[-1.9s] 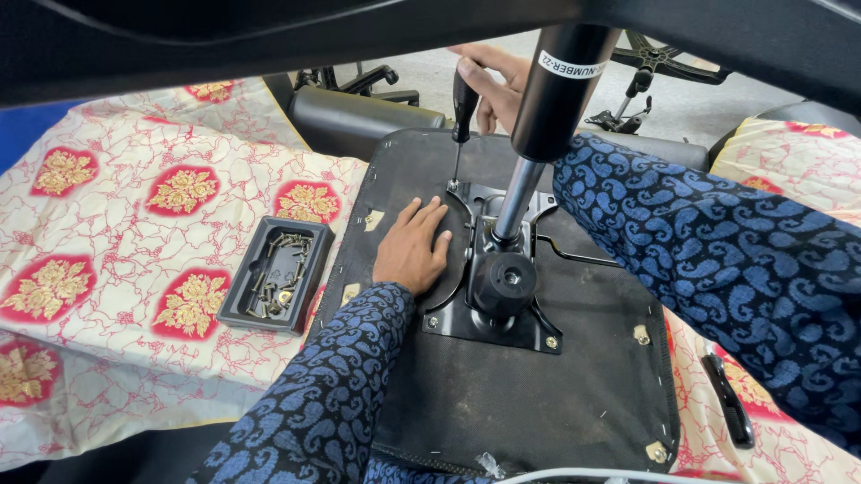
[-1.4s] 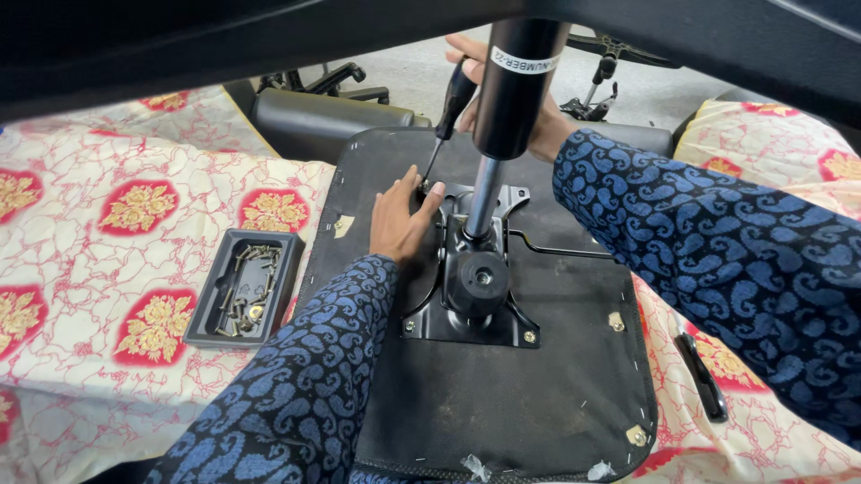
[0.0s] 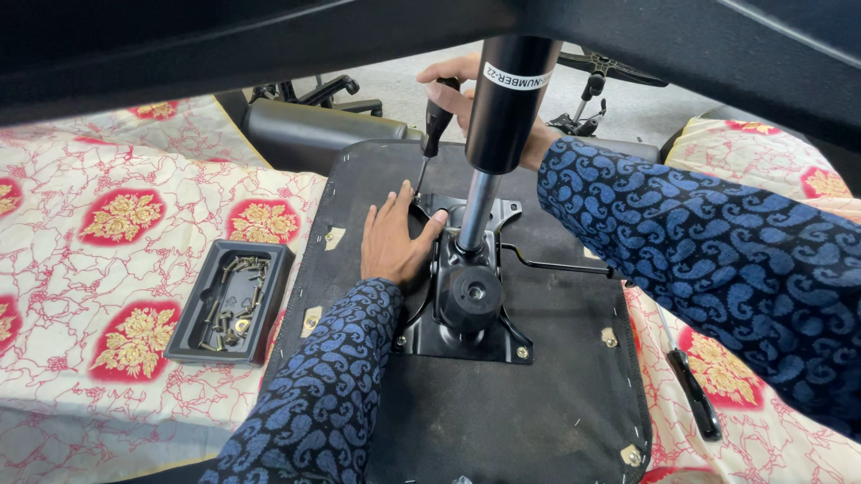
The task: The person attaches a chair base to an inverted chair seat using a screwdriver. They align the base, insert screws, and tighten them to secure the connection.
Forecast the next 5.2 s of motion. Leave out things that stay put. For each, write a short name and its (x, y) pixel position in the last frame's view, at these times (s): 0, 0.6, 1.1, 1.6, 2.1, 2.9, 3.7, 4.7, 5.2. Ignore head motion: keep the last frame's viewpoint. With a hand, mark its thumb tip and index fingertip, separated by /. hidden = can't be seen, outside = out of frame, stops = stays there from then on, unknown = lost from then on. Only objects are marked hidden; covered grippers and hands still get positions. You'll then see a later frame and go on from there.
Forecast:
right hand: (437, 92)/(426, 74) (431, 87)/(419, 49) (424, 93)/(414, 67) (430, 99)/(419, 65) (435, 88)/(421, 55) (434, 104)/(427, 78) (426, 94)/(415, 64) (420, 80)/(416, 74) (418, 89)/(421, 73)

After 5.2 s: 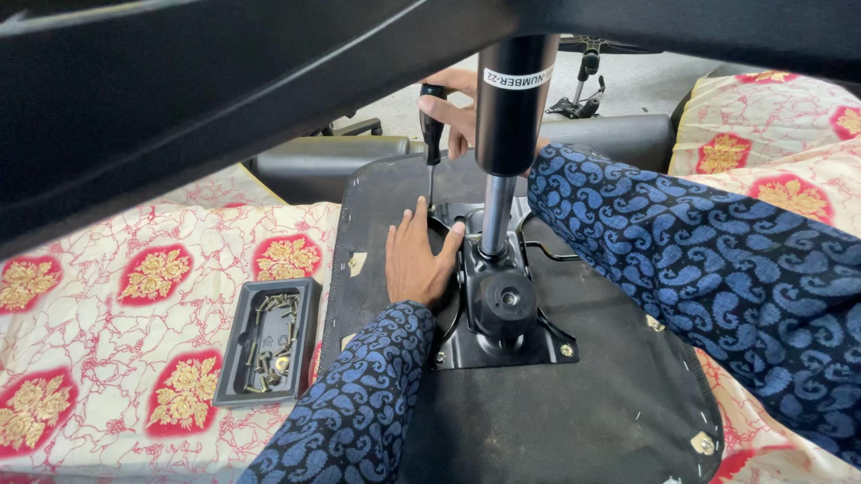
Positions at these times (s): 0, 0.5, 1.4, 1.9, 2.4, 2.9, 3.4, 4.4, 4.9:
right hand: (425, 105)/(424, 87) (431, 114)/(421, 87) (439, 103)/(435, 78) (440, 100)/(443, 69) (445, 95)/(442, 72) (437, 91)/(433, 71) (437, 92)/(435, 80) (445, 82)/(446, 71) (451, 83)/(450, 76)

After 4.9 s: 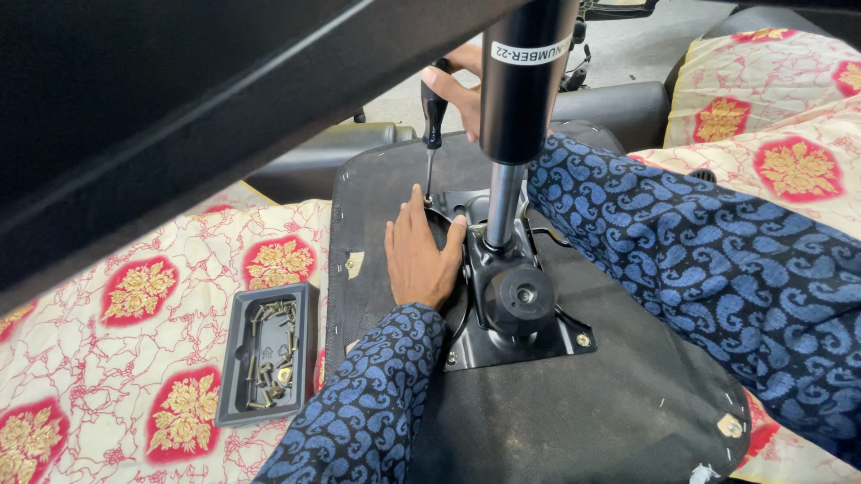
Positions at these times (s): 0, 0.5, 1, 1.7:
black-handled screwdriver: (433, 128) (437, 127) (465, 150) (824, 200)
right hand: (440, 63)/(438, 56) (435, 75)/(436, 48) (504, 92)/(507, 87) outside

